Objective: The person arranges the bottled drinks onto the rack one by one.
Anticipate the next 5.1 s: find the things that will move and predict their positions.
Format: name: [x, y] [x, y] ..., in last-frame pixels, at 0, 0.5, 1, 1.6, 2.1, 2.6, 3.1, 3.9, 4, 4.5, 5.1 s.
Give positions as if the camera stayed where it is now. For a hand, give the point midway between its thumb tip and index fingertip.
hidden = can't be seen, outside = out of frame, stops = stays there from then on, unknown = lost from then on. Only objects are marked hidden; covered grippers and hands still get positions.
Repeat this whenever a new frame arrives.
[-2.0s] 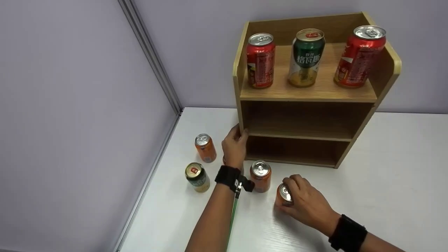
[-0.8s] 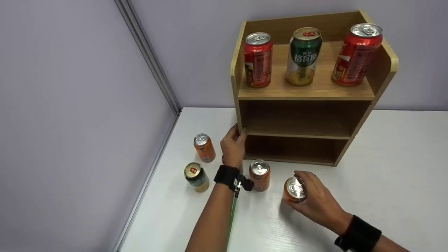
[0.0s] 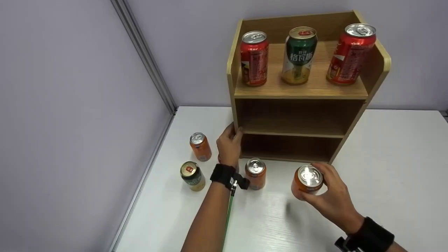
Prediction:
orange soda can: [307, 181] [312, 175] [316, 166] [317, 159] [316, 149] [325, 136] [326, 126] [328, 120] [327, 120] [325, 117] [324, 115]
right hand: [303, 178] [309, 171] [316, 162] [317, 153] [318, 143] [325, 129] [326, 118] [327, 110] [326, 110] [322, 106] [323, 101]

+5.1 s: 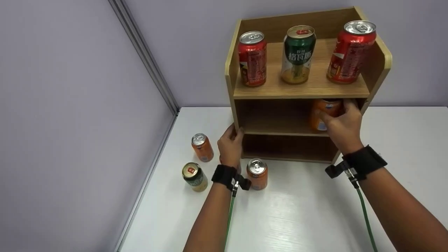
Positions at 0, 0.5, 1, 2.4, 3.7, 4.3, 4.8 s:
right hand: [324, 100] [325, 105] [327, 110] [333, 108] [316, 124] [302, 135] [287, 146]

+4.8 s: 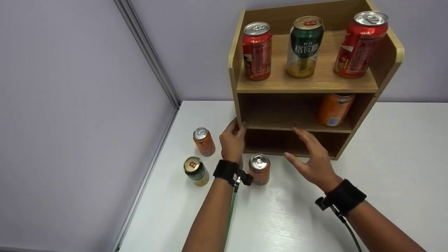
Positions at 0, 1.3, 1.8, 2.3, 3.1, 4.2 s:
orange soda can: [260, 169] [260, 169] [260, 169] [259, 167] [263, 165] [267, 156]
right hand: [291, 141] [266, 160] [261, 164] [259, 165] [263, 163] [267, 153]

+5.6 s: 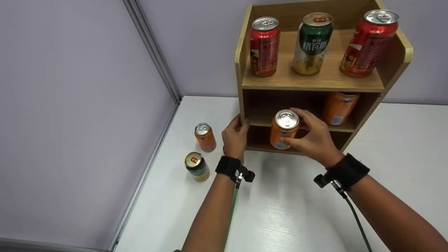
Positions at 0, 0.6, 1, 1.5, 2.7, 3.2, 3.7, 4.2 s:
orange soda can: [284, 130] [297, 116] [301, 112] [301, 110] [302, 106] stops
right hand: [285, 125] [298, 111] [301, 106] [302, 100] [303, 91] stops

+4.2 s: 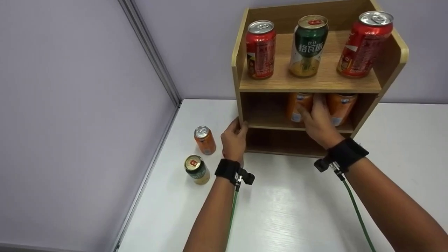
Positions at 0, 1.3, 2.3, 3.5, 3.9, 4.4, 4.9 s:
right hand: [304, 92] [305, 94] [315, 110] [366, 123] [374, 127] [364, 132] [346, 131]

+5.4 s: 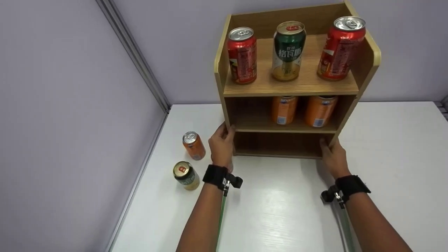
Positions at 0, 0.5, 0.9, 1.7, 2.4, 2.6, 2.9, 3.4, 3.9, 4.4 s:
red cola can: hidden [225, 166] [225, 166] [225, 166] [221, 163] [221, 163] [220, 163] [221, 163] [219, 161] [221, 155]
left hand: [232, 123] [233, 123] [226, 131] [213, 157] [222, 161] [222, 161] [222, 160] [223, 160] [222, 158] [225, 151]

